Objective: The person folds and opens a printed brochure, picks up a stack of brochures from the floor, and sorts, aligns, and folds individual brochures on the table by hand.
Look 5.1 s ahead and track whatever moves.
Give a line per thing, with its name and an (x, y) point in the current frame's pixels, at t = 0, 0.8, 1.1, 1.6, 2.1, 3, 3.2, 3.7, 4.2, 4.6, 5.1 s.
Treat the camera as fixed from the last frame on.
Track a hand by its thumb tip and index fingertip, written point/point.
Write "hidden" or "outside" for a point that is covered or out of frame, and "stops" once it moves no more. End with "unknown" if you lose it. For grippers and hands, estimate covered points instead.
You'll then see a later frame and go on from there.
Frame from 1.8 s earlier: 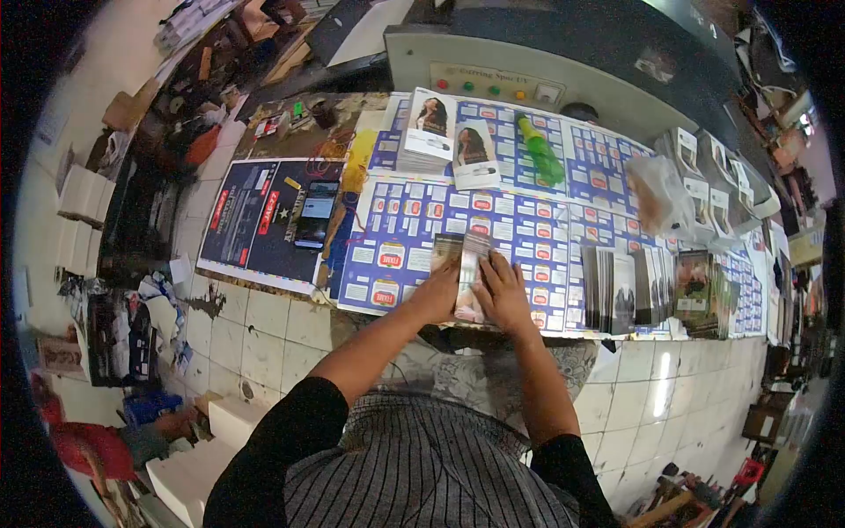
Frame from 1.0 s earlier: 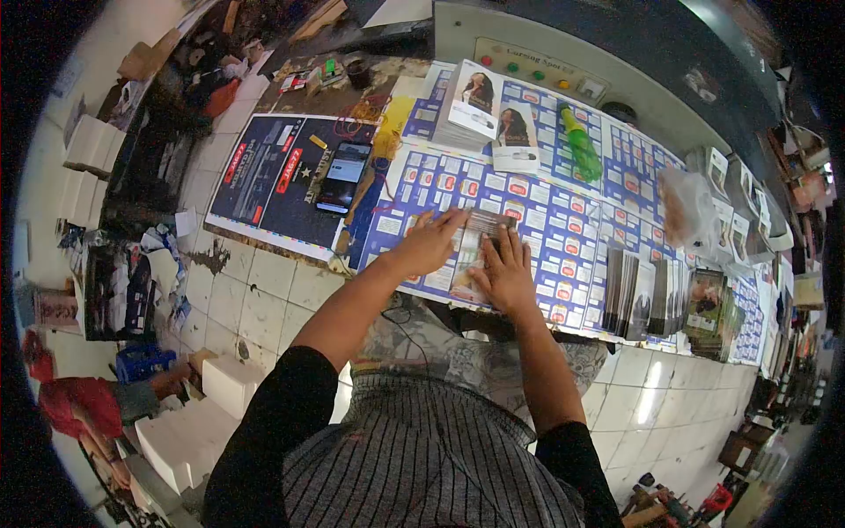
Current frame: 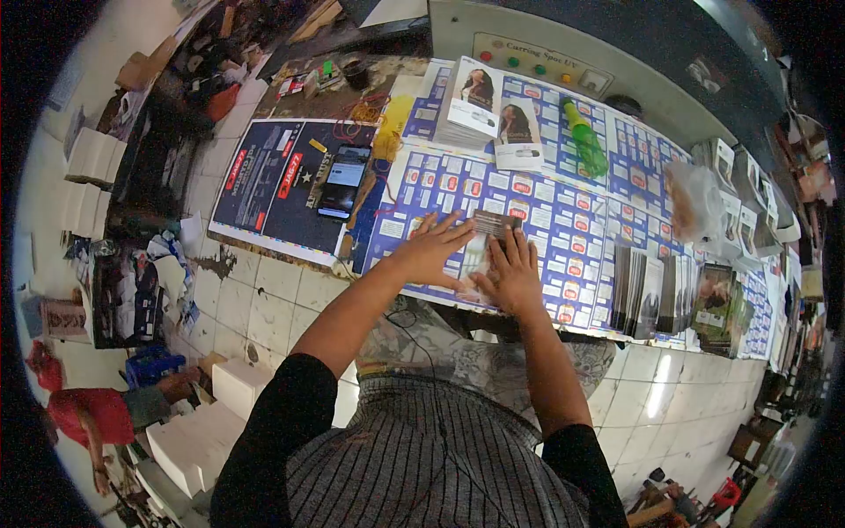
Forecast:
clear creasing block: hidden hidden hidden hidden hidden hidden hidden (608, 217) (536, 212) (518, 291) (553, 197)
left hand: (460, 288)/(472, 228) (460, 289)/(472, 228) (461, 287)/(471, 228) (460, 284)/(471, 227) (463, 285)/(472, 228) (462, 287)/(471, 228) (461, 286)/(471, 228) (460, 289)/(481, 234) (460, 289)/(483, 233) (459, 287)/(484, 234) (459, 283)/(490, 232)
right hand: (476, 271)/(494, 234) (476, 271)/(496, 233) (476, 271)/(497, 234) (476, 270)/(496, 233) (477, 270)/(497, 233) (477, 270)/(496, 233) (476, 271)/(496, 233) (603, 231)/(617, 214) (533, 225)/(542, 195) (520, 306)/(519, 276) (550, 216)/(550, 190)

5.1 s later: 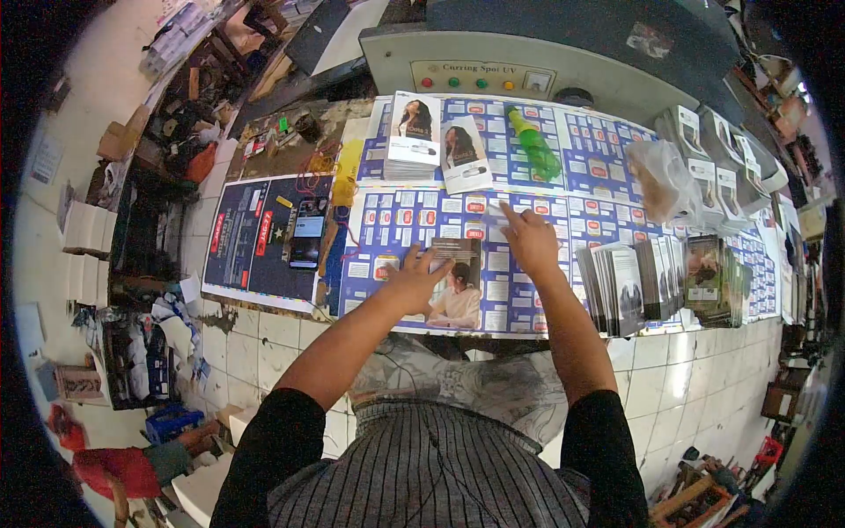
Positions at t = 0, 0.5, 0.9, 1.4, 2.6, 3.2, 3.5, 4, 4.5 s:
folded printed brochure: (456, 281) (455, 282) (452, 280) (451, 276) (471, 143) (458, 165) stops
folded printed brochure: hidden hidden hidden hidden hidden (626, 274) (584, 281) (444, 299) (439, 297)
clear creasing block: (500, 211) (496, 318) (499, 305) (503, 286) stops
left hand: (428, 310)/(450, 257) (428, 315)/(444, 256) (428, 310)/(428, 259) (429, 309)/(425, 260) (433, 302)/(427, 262) (432, 301)/(429, 264) (451, 303)/(449, 278) (431, 304)/(441, 299) (429, 306)/(441, 297)
right hand: (505, 230)/(500, 204) (509, 323)/(508, 298) (470, 307)/(497, 285) (453, 310)/(467, 296) (472, 147)/(496, 132) (621, 276)/(644, 265) (564, 319)/(576, 291) (455, 310)/(472, 280) (447, 314)/(466, 281)

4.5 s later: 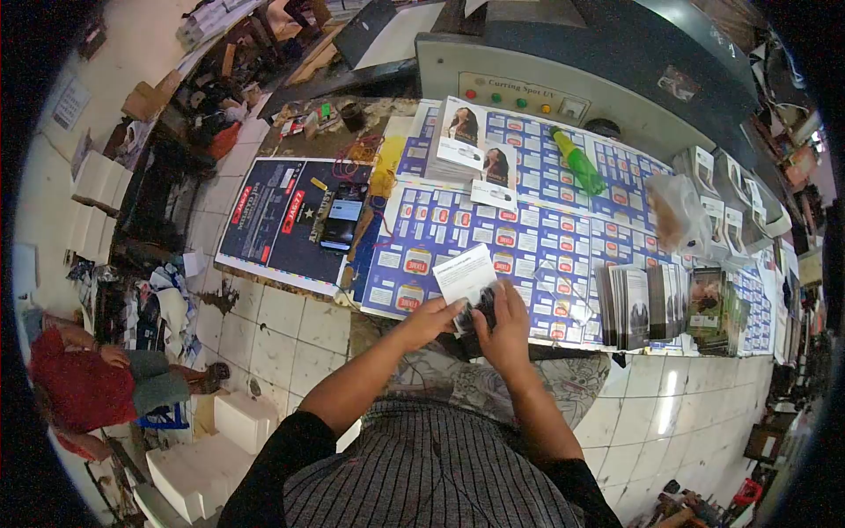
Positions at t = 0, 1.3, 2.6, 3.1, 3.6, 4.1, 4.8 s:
left hand: (460, 300)/(470, 295) (456, 283)/(467, 259) (442, 284)/(448, 257) (439, 291)/(446, 257) (439, 304)/(445, 260) stops
right hand: (478, 310)/(500, 280) (521, 286)/(527, 283) (463, 298)/(476, 261) (451, 301)/(467, 262) (450, 300)/(468, 262) (452, 298)/(468, 261) (458, 291)/(467, 260)

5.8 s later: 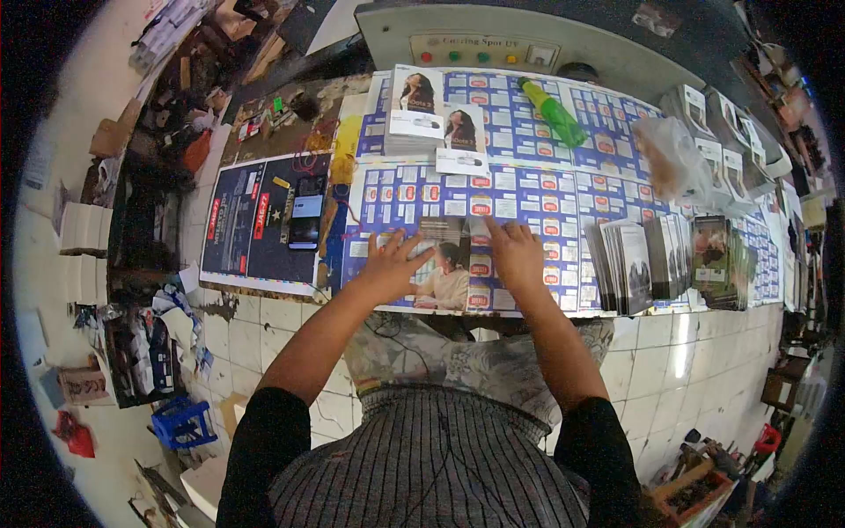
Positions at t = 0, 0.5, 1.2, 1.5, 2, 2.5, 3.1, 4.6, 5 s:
folded printed brochure: (442, 263) (443, 260) (439, 258) (497, 132) (477, 147) stops
folded printed brochure: hidden hidden hidden hidden (615, 249) (463, 265) (445, 269) (470, 262) (454, 261)
clear creasing block: (481, 228) (477, 285) (550, 260) hidden hidden hidden hidden hidden hidden
left hand: (416, 288)/(432, 247) (418, 291)/(430, 248) (419, 287)/(422, 248) (423, 287)/(421, 247) (424, 286)/(422, 248) (465, 279)/(475, 274) (434, 281)/(446, 274) (465, 282)/(467, 248) (436, 268)/(443, 242)
right hand: (498, 239)/(489, 214) (491, 291)/(473, 276) (449, 286)/(456, 271) (501, 174)/(506, 162) (593, 230)/(628, 217) (482, 298)/(479, 270) (453, 287)/(475, 247) (507, 257)/(497, 255) (454, 269)/(461, 236)

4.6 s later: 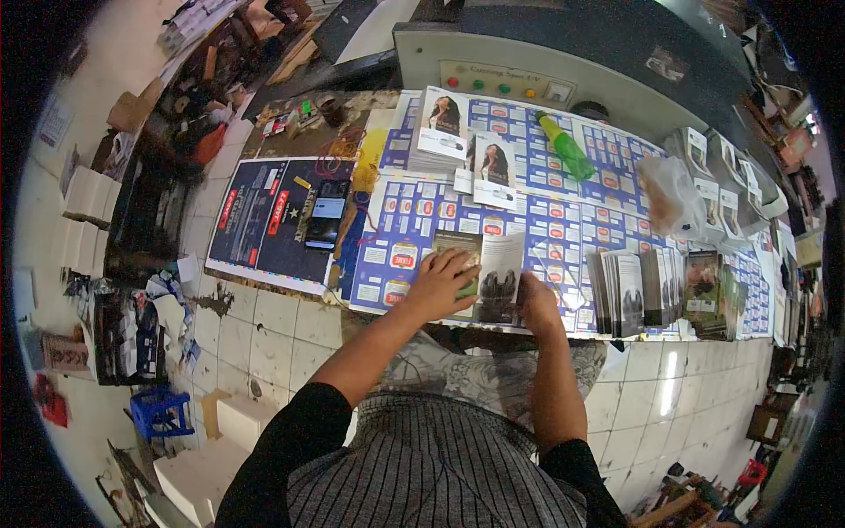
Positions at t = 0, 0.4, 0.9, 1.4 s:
folded printed brochure: (479, 277) (465, 275) (448, 272) (447, 272)
left hand: (473, 296)/(478, 264) (446, 281)/(455, 257) (420, 278)/(426, 256) (425, 301)/(427, 256)
right hand: (515, 275)/(505, 273) (465, 282)/(474, 251) unknown

